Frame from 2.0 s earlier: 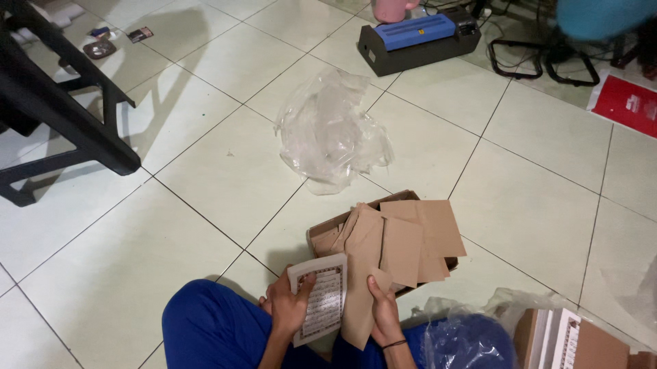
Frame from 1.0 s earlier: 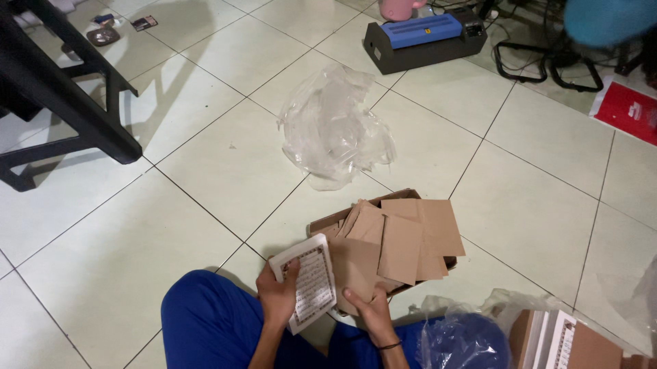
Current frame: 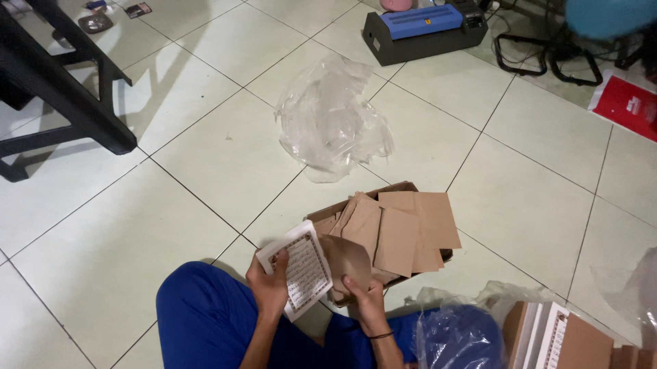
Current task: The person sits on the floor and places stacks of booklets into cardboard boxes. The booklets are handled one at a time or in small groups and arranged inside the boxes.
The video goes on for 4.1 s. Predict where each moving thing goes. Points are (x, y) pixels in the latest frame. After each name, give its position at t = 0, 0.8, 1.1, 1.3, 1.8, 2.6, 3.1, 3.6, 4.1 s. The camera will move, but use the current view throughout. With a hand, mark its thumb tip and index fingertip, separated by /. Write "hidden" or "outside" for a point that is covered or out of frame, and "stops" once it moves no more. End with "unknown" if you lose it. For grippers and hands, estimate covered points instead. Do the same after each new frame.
white booklet with ornate border: (298, 270) (313, 267) (347, 283) (350, 279) (323, 272) (336, 286) (339, 280) (324, 273) (329, 278)
brown paper cover: (347, 265) (361, 276) (366, 280) (369, 278) (339, 270) (378, 284) (374, 286) (369, 275) (374, 280)
left hand: (283, 257)/(282, 256) (309, 284)/(305, 275) (343, 276)/(333, 262) (327, 272)/(324, 243) (322, 268)/(325, 267) (336, 279)/(327, 266) (333, 281)/(321, 276) (322, 271)/(305, 271) (325, 275)/(312, 272)
right hand: (349, 281)/(351, 291) (399, 267)/(386, 263) (376, 289)/(370, 277) (375, 292)/(370, 271) (327, 295)/(353, 262) (374, 276)/(386, 276) (385, 264)/(389, 278) (369, 278)/(382, 288) (373, 280)/(370, 281)

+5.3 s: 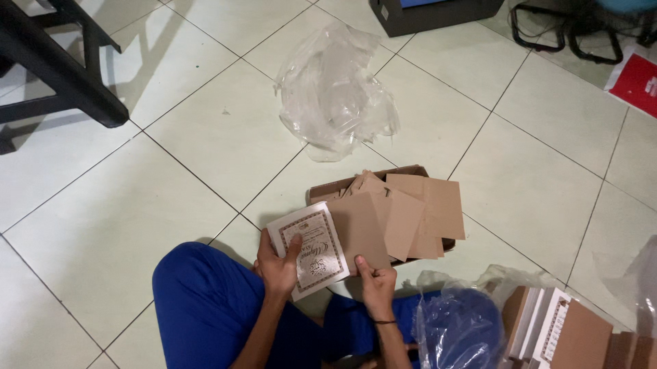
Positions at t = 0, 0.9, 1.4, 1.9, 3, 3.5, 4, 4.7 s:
white booklet with ornate border: (310, 250) (315, 252) (297, 242) (341, 253) outside outside hidden hidden
brown paper cover: (359, 232) (389, 227) (381, 218) (338, 206) stops
left hand: (298, 241)/(289, 239) (304, 246)/(295, 245) (289, 236)/(262, 235) (317, 262)/(299, 256) outside outside outside outside
right hand: (359, 265)/(354, 278) (376, 256)/(375, 253) (381, 243)/(388, 251) (356, 290)/(359, 274) outside outside outside outside

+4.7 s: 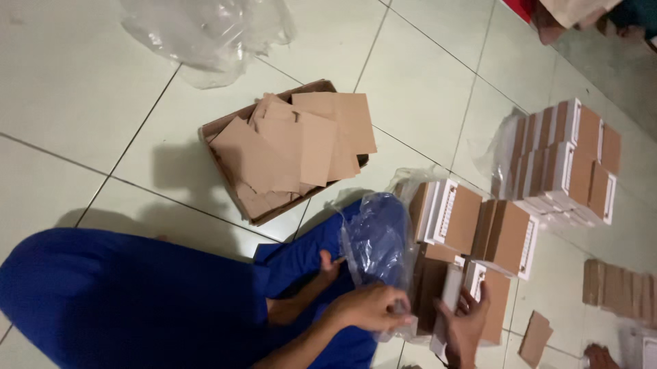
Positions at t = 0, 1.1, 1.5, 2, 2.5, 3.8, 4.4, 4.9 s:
white booklet with ornate border: (448, 307) (252, 185) (248, 188) (244, 189) (244, 189) (235, 186) (227, 177) (228, 179)
brown paper cover: hidden (283, 197) (290, 192) (288, 195) (292, 195) (293, 179) (277, 153) (282, 153)
left hand: (413, 327)/(406, 317) (248, 181)/(251, 186) (236, 179)/(235, 168) (239, 182)/(235, 175) (231, 180)/(232, 175) (222, 178)/(219, 170) (206, 172)/(202, 164) (205, 175)/(204, 166)
right hand: (438, 308)/(484, 288) (285, 167)/(281, 171) (297, 167)/(293, 161) (294, 165)/(293, 171) (295, 167)/(299, 178) (292, 182)/(286, 182) (278, 187)/(280, 180) (284, 186)/(285, 188)

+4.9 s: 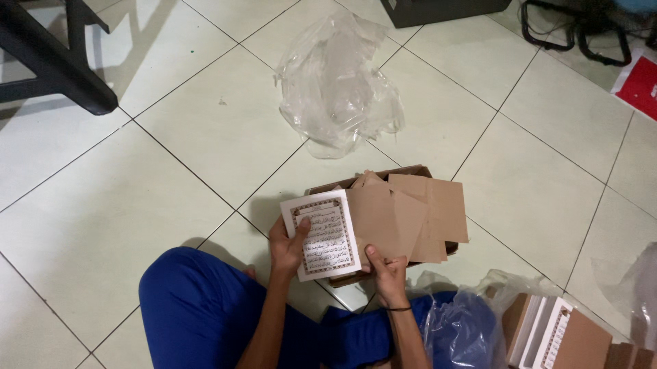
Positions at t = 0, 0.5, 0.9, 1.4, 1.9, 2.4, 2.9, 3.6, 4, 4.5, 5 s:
white booklet with ornate border: (321, 235) (335, 244) (331, 243) (329, 246) (325, 248) (329, 240) (334, 245) (372, 263) (358, 246) (316, 234) (332, 240)
brown paper cover: (373, 222) (384, 248) (384, 243) (390, 247) (385, 250) (385, 229) (386, 225) (389, 234) (401, 240) (333, 222) (358, 234)
left hand: (307, 226)/(308, 219) (329, 234)/(328, 229) (323, 231)/(322, 224) (319, 234)/(321, 224) (316, 235)/(318, 227) (315, 235)/(313, 224) (317, 239)/(318, 228) (342, 279)/(372, 264) (343, 273)/(325, 212) (297, 234)/(301, 236) (323, 240)/(326, 239)
right hand: (369, 253)/(370, 255) (377, 268)/(380, 266) (387, 251)/(393, 263) (389, 253)/(385, 251) (388, 265)/(384, 245) (375, 254)/(380, 247) (383, 253)/(377, 251) (415, 253)/(376, 242) (432, 261)/(400, 239) (384, 251)/(392, 240) (334, 263)/(360, 234)

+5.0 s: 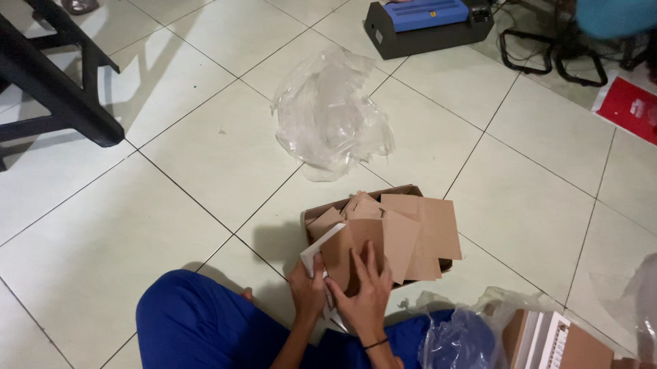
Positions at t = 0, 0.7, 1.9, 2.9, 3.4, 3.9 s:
white booklet with ornate border: (326, 261) (342, 270) (324, 264) (322, 265) (310, 259) (317, 263)
brown paper cover: (351, 254) (380, 274) (371, 256) (376, 253) (360, 238) (367, 238)
left hand: (318, 261)/(322, 261) (335, 270)/(332, 265) (317, 258)/(310, 261) (313, 258)/(307, 259) (294, 253)/(291, 256) (302, 254)/(298, 258)
right hand: (329, 284)/(353, 254) (369, 275)/(378, 261) (366, 281)/(370, 281) (377, 266)/(373, 276) (366, 272)/(367, 275) (367, 266)/(366, 279)

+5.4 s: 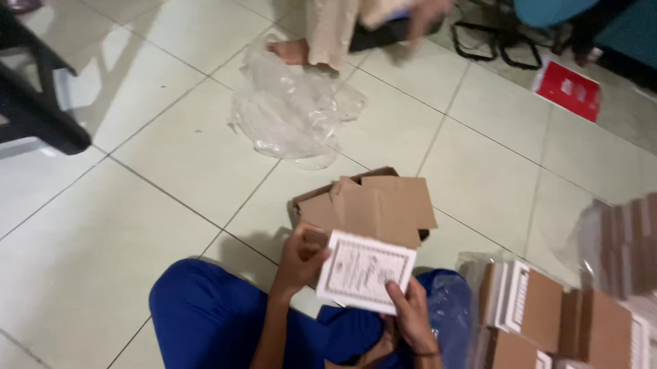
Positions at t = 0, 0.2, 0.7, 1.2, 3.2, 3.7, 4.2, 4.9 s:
white booklet with ornate border: (366, 273) (394, 334) outside outside hidden hidden hidden hidden
white booklet with ornate border: hidden hidden outside outside hidden (325, 231) (311, 239) (308, 265)
brown paper cover: hidden hidden outside outside hidden (313, 232) (328, 241) (338, 267)
left hand: (330, 255)/(322, 243) (384, 314)/(378, 306) outside outside (388, 300)/(393, 283) (319, 235)/(307, 227) (322, 254)/(315, 245) (303, 258)/(297, 263)
right hand: (389, 290)/(387, 282) (423, 346)/(417, 340) outside outside unknown

